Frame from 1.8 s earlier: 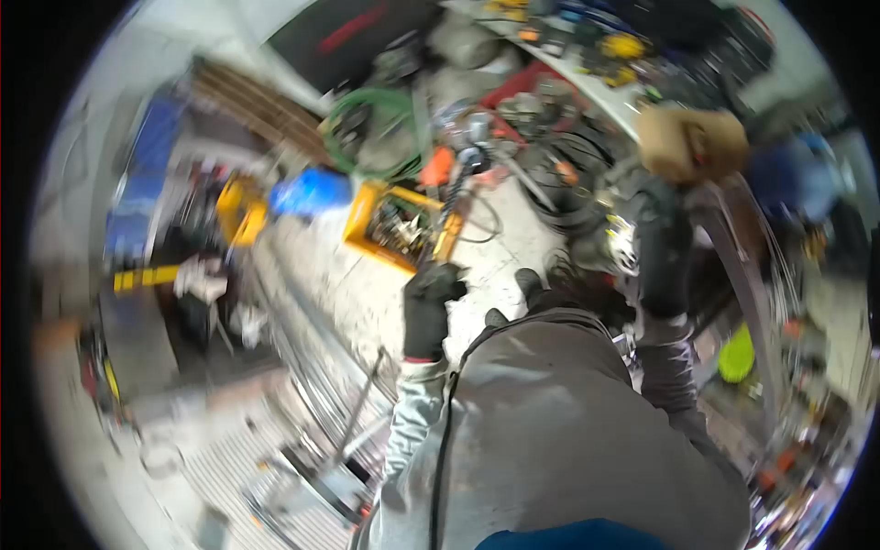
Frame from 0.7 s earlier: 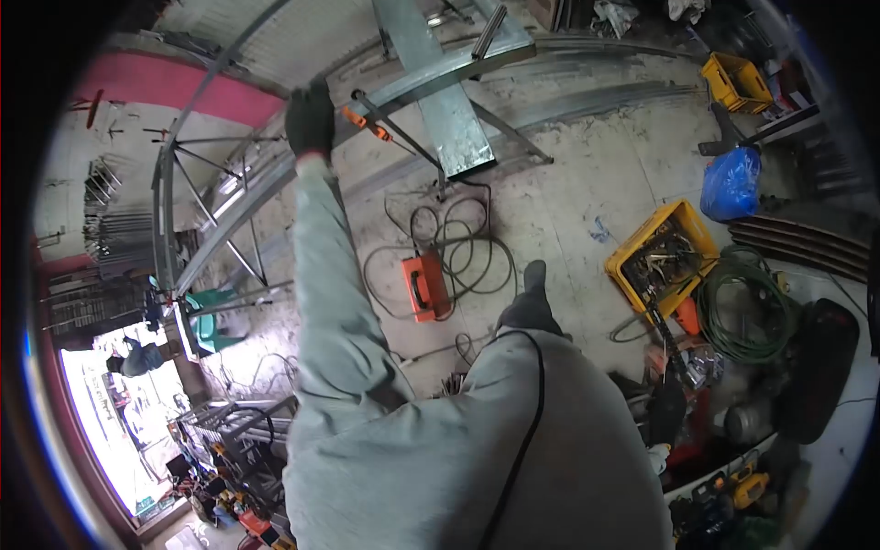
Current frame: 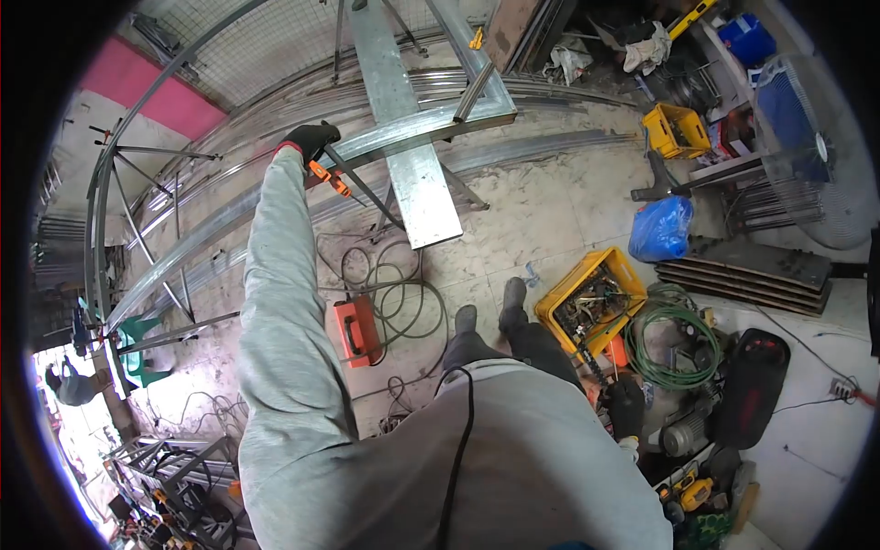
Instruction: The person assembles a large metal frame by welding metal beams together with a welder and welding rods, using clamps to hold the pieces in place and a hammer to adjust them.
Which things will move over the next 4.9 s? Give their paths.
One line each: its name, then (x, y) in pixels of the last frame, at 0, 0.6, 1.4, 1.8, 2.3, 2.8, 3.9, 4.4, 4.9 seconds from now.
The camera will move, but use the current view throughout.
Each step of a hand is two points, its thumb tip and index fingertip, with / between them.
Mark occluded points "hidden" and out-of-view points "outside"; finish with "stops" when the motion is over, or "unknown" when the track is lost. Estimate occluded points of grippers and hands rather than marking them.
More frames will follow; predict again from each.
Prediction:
black welding electrode holder: (331, 150) (279, 262) (450, 326) (406, 394) (388, 437) (364, 442) (397, 465) (397, 461) (437, 399)
thin welding rod: hidden hidden hidden hidden hidden (355, 408) (410, 405) (413, 407) (427, 349)
left hand: (337, 133)/(330, 143) (340, 275)/(308, 262) (482, 336)/(465, 347) (433, 382)/(396, 376) (427, 410)/(403, 391) (389, 417)/(373, 405) (376, 448)/(352, 457) (379, 444)/(350, 452) (460, 403)/(461, 405)
right hand: (618, 386)/(614, 387) (603, 225)/(593, 217) (453, 309)/(456, 311) (413, 403)/(423, 387) (394, 405)/(387, 397) (379, 396)/(354, 394) (418, 383)/(397, 405) (424, 382)/(402, 406) (458, 336)/(441, 346)

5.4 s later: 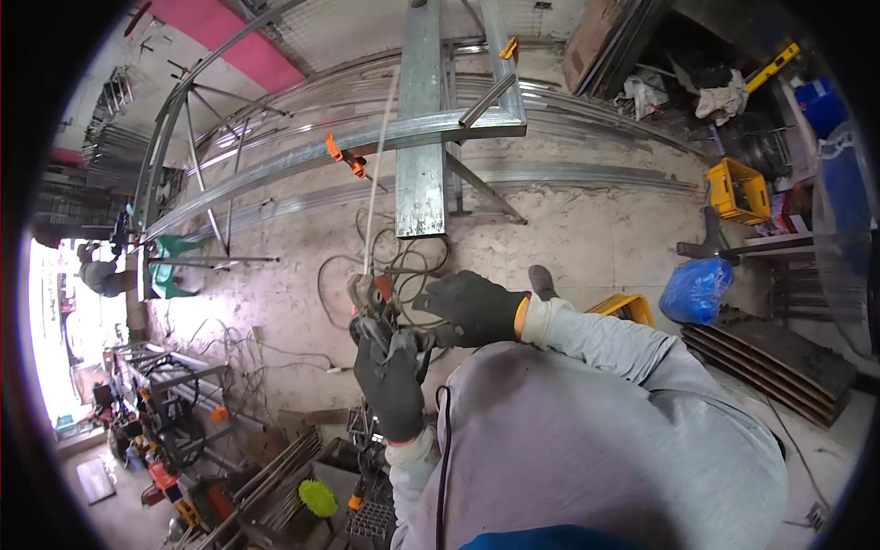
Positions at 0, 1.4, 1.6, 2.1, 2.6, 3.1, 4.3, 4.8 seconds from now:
black welding electrode holder: (371, 313) (494, 317) (503, 309) (535, 265) (521, 270) (535, 255) (541, 248) (465, 353)
thin welding rod: (380, 165) (478, 185) (493, 175) (524, 156) (513, 158) (521, 150) (526, 143) (369, 159)
left hand: (396, 342)/(394, 329) (524, 346)/(482, 340) (534, 334)/(489, 330) (568, 279)/(540, 285) (556, 283)/(515, 291) (565, 269)/(535, 273) (567, 260)/(544, 261) (498, 346)/(476, 332)
right hand: (435, 335)/(422, 303) (517, 311)/(506, 315) (520, 311)/(510, 314) (522, 295)/(534, 298) (529, 300)/(528, 309) (541, 322)/(507, 309) (498, 301)/(498, 307) (553, 190)/(541, 164)

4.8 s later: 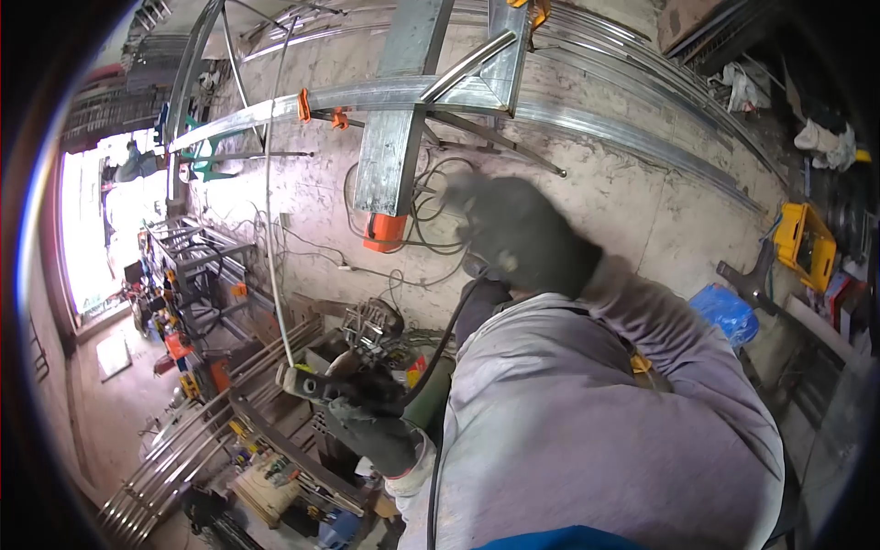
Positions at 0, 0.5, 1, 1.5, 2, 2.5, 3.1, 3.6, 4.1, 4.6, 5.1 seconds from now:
black welding electrode holder: (316, 386) (284, 326) (272, 257) (337, 290) (415, 384) (437, 364) (451, 340) (442, 375) (443, 358) (444, 350) (445, 347)
thin welding rod: (268, 186) (246, 169) (255, 137) (403, 133) (450, 200) (457, 183) (471, 160) (461, 176) (457, 181) (462, 175) (465, 173)
left hand: (340, 392)/(346, 361) (296, 342)/(318, 311) (274, 265)/(303, 243) (336, 300)/(340, 277) (437, 411)/(378, 399) (476, 387)/(418, 380) (483, 361)/(455, 349) (486, 397)/(418, 393) (473, 383)/(417, 376) (470, 376)/(423, 371) (469, 368)/(439, 360)
right hand: (468, 237)/(454, 204) (475, 139)/(491, 112) (404, 191)/(421, 179) (377, 301)/(375, 270) (450, 406)/(446, 404) (432, 383)/(423, 395) (469, 389)/(448, 397) (479, 380)/(472, 389) (480, 397)/(459, 395) (477, 389)/(447, 389) (479, 389)/(453, 392)

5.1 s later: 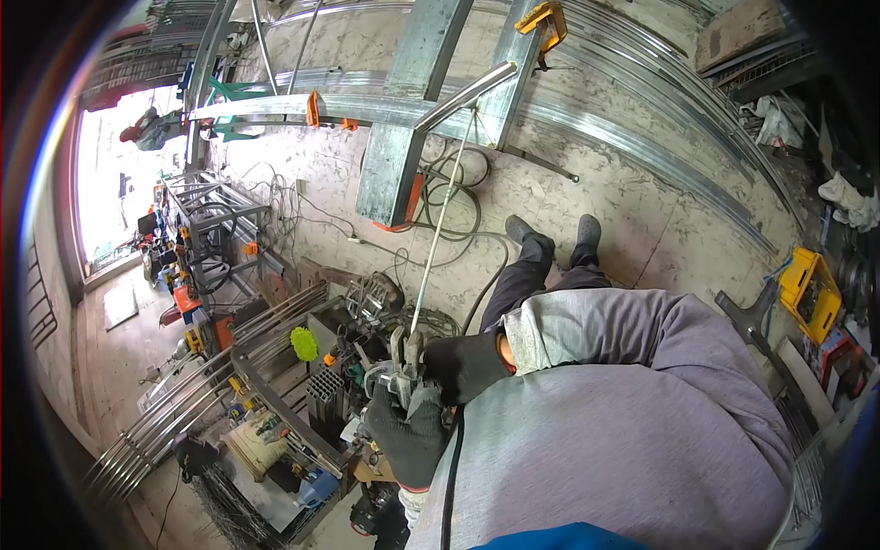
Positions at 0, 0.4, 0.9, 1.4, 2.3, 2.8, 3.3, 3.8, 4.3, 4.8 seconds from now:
black welding electrode holder: (404, 367) (403, 369) (401, 373) (402, 368) (354, 347) (406, 369) (405, 367) (406, 367) (400, 380) (405, 367)
thin welding rod: (441, 217) (436, 221) (434, 219) (440, 215) (389, 218) (439, 220) (441, 219) (440, 221) (433, 224) (440, 218)
left hand: (419, 388)/(400, 375) (426, 395)/(389, 383) (421, 399)/(381, 386) (425, 391)/(389, 377) (368, 379)/(392, 366) (429, 393)/(389, 379) (431, 387)/(398, 372) (427, 387)/(402, 373) (427, 402)/(385, 385) (420, 386)/(402, 374)
right hand: (438, 396)/(415, 395) (418, 394)/(419, 396) (432, 409)/(408, 406) (421, 399)/(409, 400) (441, 394)/(428, 392) (439, 403)/(424, 400) (445, 400)/(436, 395) (436, 397)/(409, 396) (439, 415)/(419, 398) (438, 397)/(427, 394)

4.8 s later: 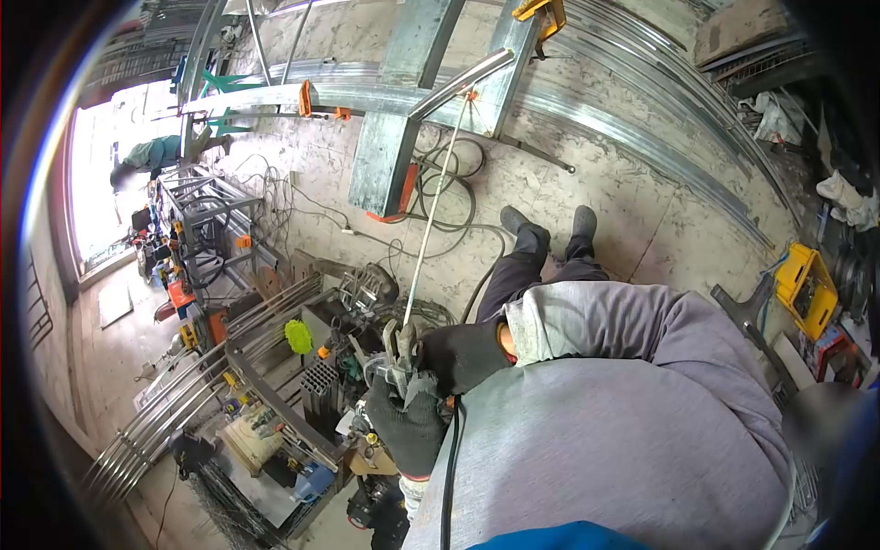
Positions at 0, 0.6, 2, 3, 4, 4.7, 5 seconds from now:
black welding electrode holder: (397, 360) (398, 360) (303, 403) (403, 358) (393, 352) (404, 374) (403, 364)
thin welding rod: (433, 208) (435, 209) (268, 184) (435, 207) (429, 204) (430, 212) (432, 215)
left hand: (413, 381)/(395, 368) (419, 387)/(382, 371) (335, 403)/(320, 368) (434, 382)/(400, 365) (418, 383)/(388, 363) (417, 404)/(381, 385) (426, 388)/(393, 369)
right hand: (432, 391)/(420, 387) (437, 396)/(433, 390) (437, 404)/(416, 400) (453, 395)/(450, 390) (454, 395)/(449, 384) (447, 406)/(441, 394) (455, 403)/(452, 397)

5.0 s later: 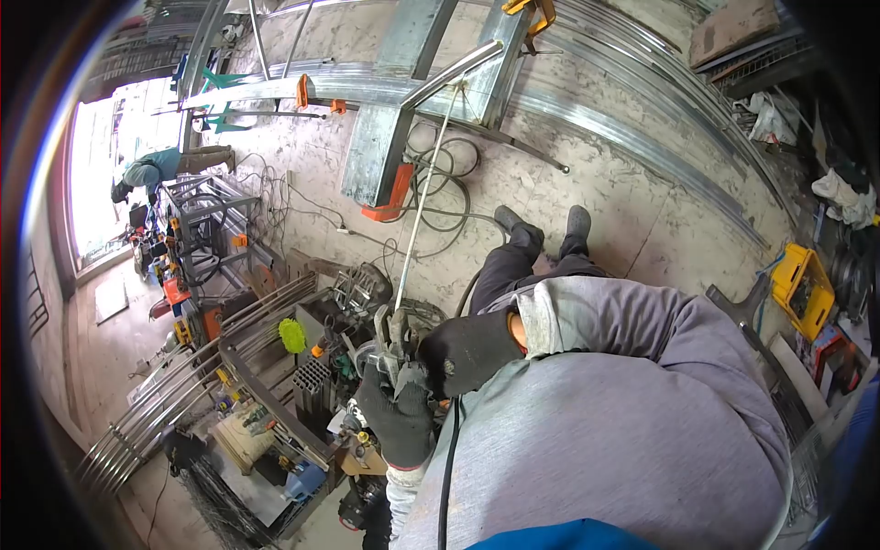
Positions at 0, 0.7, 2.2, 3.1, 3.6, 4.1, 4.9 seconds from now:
right hand: (444, 390)/(441, 384) (445, 389)/(423, 379) (441, 388)/(437, 380) (428, 376)/(417, 361) (432, 370)/(412, 362) (432, 374)/(419, 361) (433, 369)/(421, 360)

